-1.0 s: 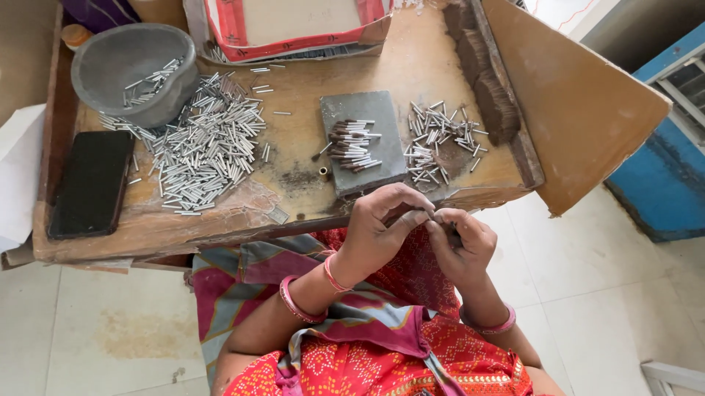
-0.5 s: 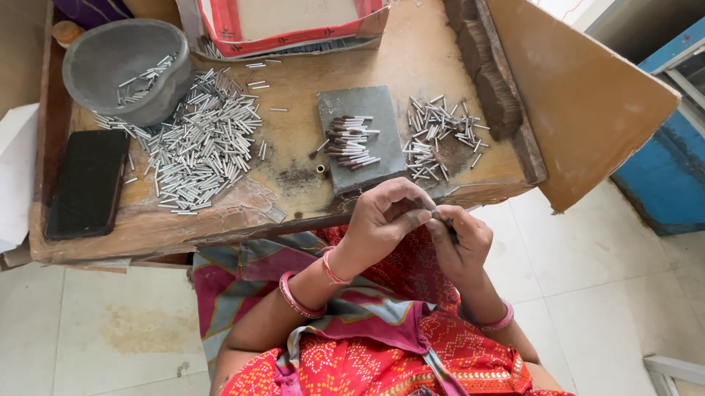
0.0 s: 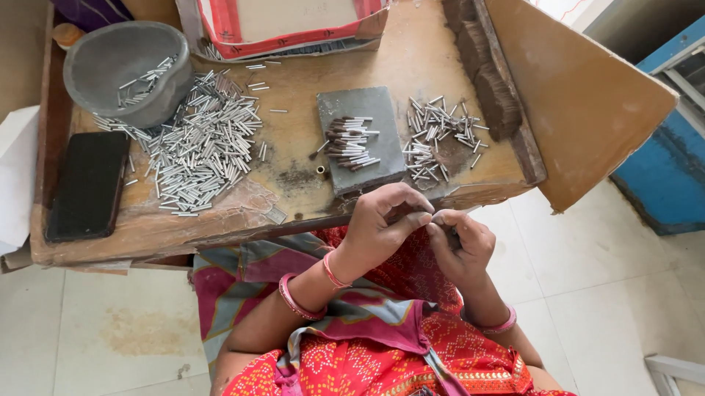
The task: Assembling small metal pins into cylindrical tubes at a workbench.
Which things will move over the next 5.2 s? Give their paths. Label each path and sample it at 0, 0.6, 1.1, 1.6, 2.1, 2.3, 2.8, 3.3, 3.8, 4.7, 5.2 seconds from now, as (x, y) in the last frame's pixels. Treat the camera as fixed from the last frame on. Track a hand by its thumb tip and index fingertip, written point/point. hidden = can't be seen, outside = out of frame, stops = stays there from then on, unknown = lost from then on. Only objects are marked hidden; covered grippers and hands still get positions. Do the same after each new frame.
small metal tube with pin: (433, 218) (421, 209) hidden hidden hidden hidden hidden hidden hidden hidden hidden
small metal tube with pin: hidden hidden (423, 167) (443, 165) (427, 159) (428, 176) (427, 207) (434, 212) (433, 209) (428, 218) hidden
left hand: (429, 219)/(426, 212) (412, 209)/(409, 203) (367, 142)/(366, 132) (438, 172)/(436, 157) (417, 157)/(419, 155) (419, 169)/(419, 167) (418, 205)/(421, 200) (424, 209)/(423, 205) (427, 209)/(426, 201) (428, 218)/(421, 211) (370, 141)/(367, 137)
right hand: (432, 223)/(439, 217) (432, 210)/(433, 209) (424, 170)/(432, 163) (444, 171)/(450, 165) (446, 181)/(438, 161) (445, 197)/(438, 178) (430, 217)/(430, 184) (432, 217)/(436, 210) (433, 213)/(439, 212) (433, 226)/(436, 221) (441, 183)/(444, 176)

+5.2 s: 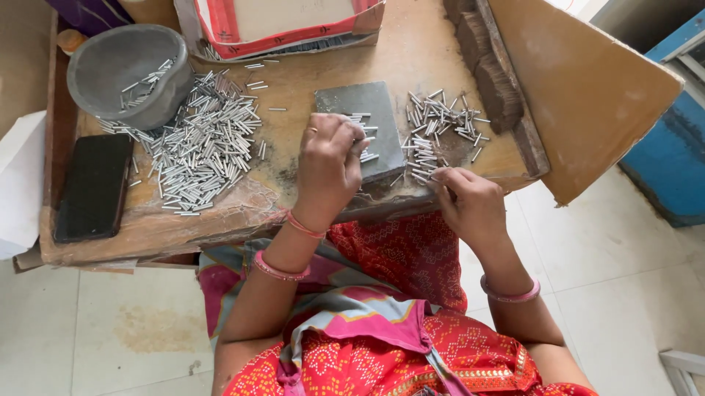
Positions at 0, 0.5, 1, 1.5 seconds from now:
small metal tube with pin: hidden (417, 174) (415, 182) (416, 207)
left hand: (363, 140)/(359, 136) (366, 163)/(371, 160) (401, 186)/(408, 175) (408, 204)/(404, 202)
right hand: (436, 181)/(439, 174) (425, 180)/(429, 174) (432, 199)/(424, 182) (419, 213)/(417, 186)

